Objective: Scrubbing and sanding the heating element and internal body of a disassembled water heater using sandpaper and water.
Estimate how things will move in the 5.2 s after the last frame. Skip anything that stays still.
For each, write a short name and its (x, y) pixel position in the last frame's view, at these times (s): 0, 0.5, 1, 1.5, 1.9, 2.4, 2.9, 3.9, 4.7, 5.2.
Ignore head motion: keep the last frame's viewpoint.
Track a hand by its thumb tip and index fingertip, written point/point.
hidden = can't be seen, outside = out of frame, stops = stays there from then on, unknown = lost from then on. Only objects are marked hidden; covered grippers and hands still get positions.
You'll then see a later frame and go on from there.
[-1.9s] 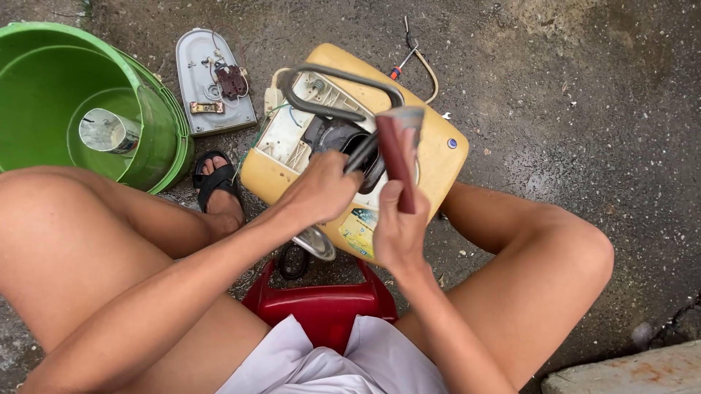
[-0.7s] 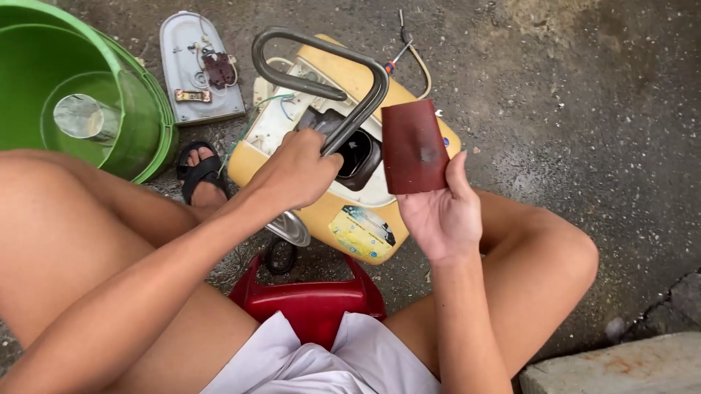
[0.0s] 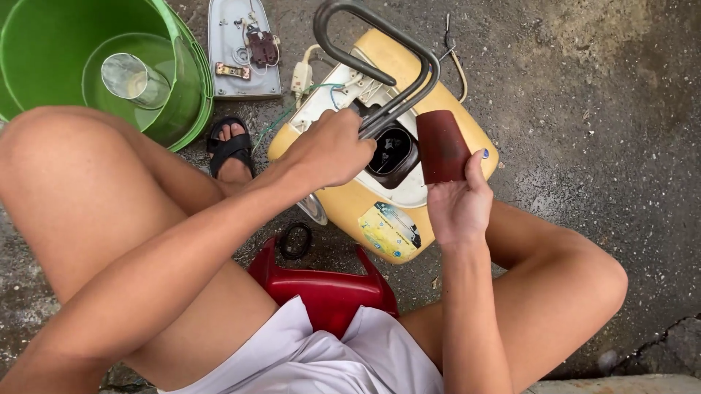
looped metal heating element: (378, 104) (377, 129) (368, 120) (376, 155) (355, 140) (367, 156) (363, 172) (392, 168) (404, 173) (400, 165)
reddish-brown sandpaper: (442, 146) (397, 162) (374, 168) (426, 136) (384, 107) (396, 117) (382, 127) (441, 154) (450, 190) (450, 164)
left hand: (363, 137)/(354, 154) (378, 187)/(361, 190) (381, 180)/(362, 182) (364, 191)/(353, 192) (375, 199)/(361, 202) (366, 194)/(359, 198) (343, 210)/(335, 214) (381, 182)/(353, 159) (407, 193)/(379, 174) (391, 196)/(367, 166)
right hand: (483, 147)/(451, 131) (386, 192)/(409, 140) (367, 203)/(366, 152) (412, 169)/(426, 117) (365, 133)/(377, 87) (386, 150)/(384, 111) (372, 158)/(369, 116) (426, 173)/(434, 148) (440, 196)/(455, 168) (442, 153)/(450, 133)

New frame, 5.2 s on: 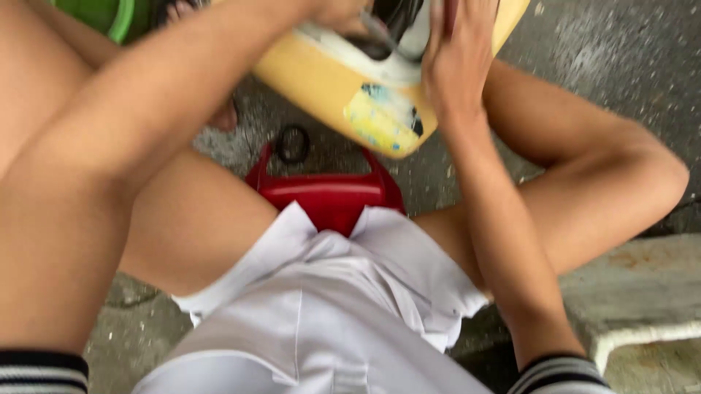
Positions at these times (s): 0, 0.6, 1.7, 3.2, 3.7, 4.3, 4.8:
looped metal heating element: (389, 33) (378, 58) (381, 57) (377, 56) (375, 52) (368, 50) (361, 40)
reddish-brown sandpaper: (451, 15) (456, 2) (430, 67) (423, 60) (422, 62) (443, 5) (390, 63)
left hand: (380, 81)/(346, 43) (369, 66)/(344, 35) (357, 64)/(329, 38) (356, 66)/(325, 34) (353, 61)/(333, 34) stops
right hand: outside (424, 32)/outside (402, 84)/(428, 49) (402, 78)/(436, 40) (398, 77)/(424, 39) (411, 24)/outside (362, 85)/(384, 45)

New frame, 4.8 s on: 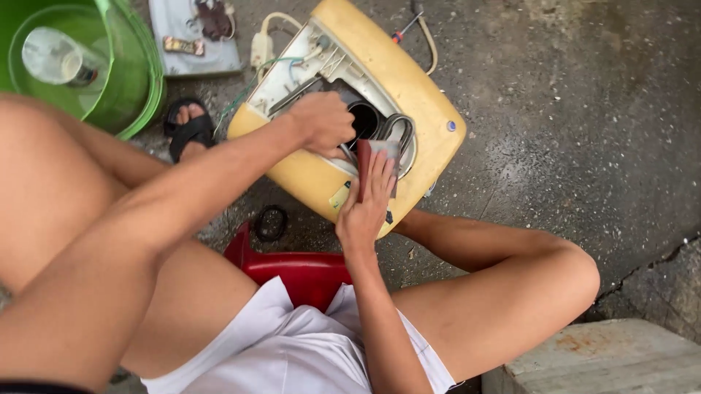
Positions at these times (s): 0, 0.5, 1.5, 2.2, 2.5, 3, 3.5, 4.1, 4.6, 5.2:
looped metal heating element: (353, 144) (348, 144) (357, 154) (355, 153) (353, 149) (356, 158) (358, 154) (357, 144) (358, 154) (345, 143)
reddish-brown sandpaper: (377, 164) (371, 151) (408, 140) (399, 132) (382, 148) (400, 114) (410, 108) (373, 166) (410, 160) (395, 146)
left hand: (346, 160)/(331, 137) (348, 162)/(330, 139) (348, 162)/(330, 139) (349, 161)/(332, 138) (349, 162)/(331, 136) (351, 166)/(332, 143) (351, 162)/(331, 142) (352, 165)/(331, 137) (350, 164)/(335, 134) outside
right hand: (355, 178)/(373, 152) (356, 165)/(372, 137) (385, 153)/(412, 129) (384, 147)/(400, 122) (364, 167)/(377, 141) (384, 126)/(395, 102) (393, 120)/(403, 102) (365, 181)/(366, 155) (449, 162)/(423, 142) (425, 137)/(389, 113)

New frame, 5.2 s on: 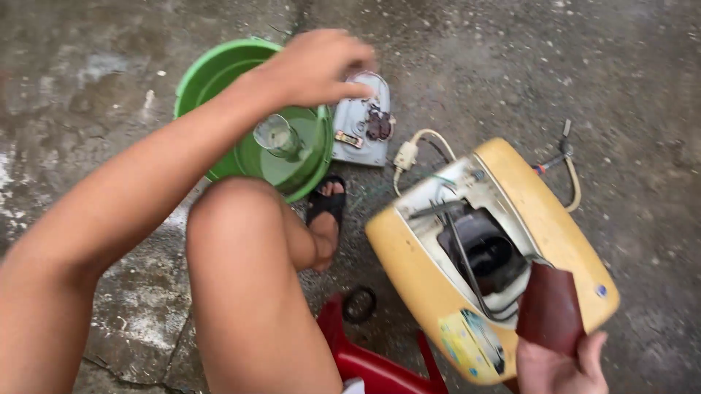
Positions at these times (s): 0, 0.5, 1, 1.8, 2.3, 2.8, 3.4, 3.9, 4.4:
reddish-brown sandpaper: (550, 309) (547, 302) (545, 297) (610, 337) (523, 335) (515, 332) (548, 333) (585, 353) (590, 357)
translucent plastic cup: (276, 136) (271, 126) (269, 153) (373, 140) (545, 325) (556, 292) (523, 304) (465, 243) (484, 218)
left hand: (369, 105)/(357, 84) (276, 150)/(270, 145) (286, 155)/(287, 145) (378, 140)/(358, 115) (504, 335)/(509, 314) (533, 334)/(535, 333) (498, 335)/(498, 332) (462, 276)/(454, 280) (472, 255)/(465, 252)

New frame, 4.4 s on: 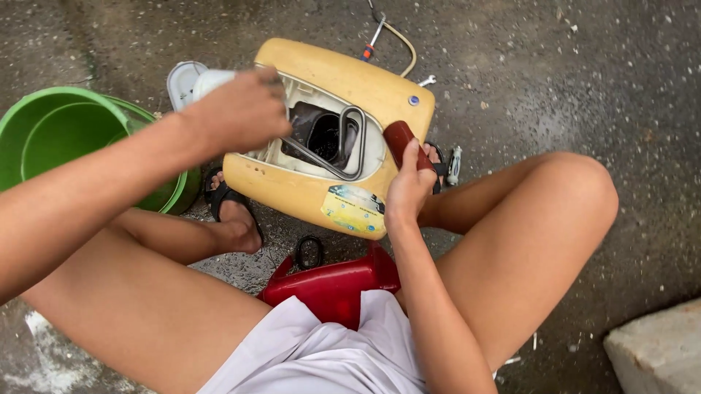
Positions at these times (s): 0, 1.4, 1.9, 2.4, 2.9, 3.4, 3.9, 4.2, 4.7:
looped metal heating element: (326, 153) (326, 153) (331, 143) (334, 143) (334, 142) (332, 147) (337, 151) (334, 152) (339, 146)
reddish-brown sandpaper: (406, 147) (347, 158) (349, 151) (343, 154) (349, 140) (348, 137) (348, 142) (349, 143) (339, 168)
translucent plastic cup: (221, 90) (46, 177) stops
right hand: (417, 142)/(417, 143) (320, 184)/(343, 157) (330, 186)/(345, 148) (323, 185)/(346, 158) (327, 176)/(350, 154) (328, 178)/(379, 161) (322, 186)/(356, 150) (332, 178)/(376, 160) (311, 179)/(330, 164)

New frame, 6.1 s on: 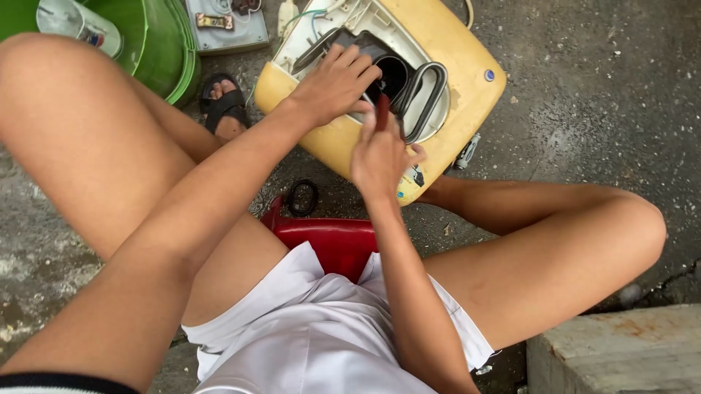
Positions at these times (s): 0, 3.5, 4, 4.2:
looped metal heating element: (400, 101) (369, 82) stops
right hand: (375, 111)/(369, 107) (360, 115)/(382, 100) (362, 119)/(384, 103) (362, 116)/(382, 97)

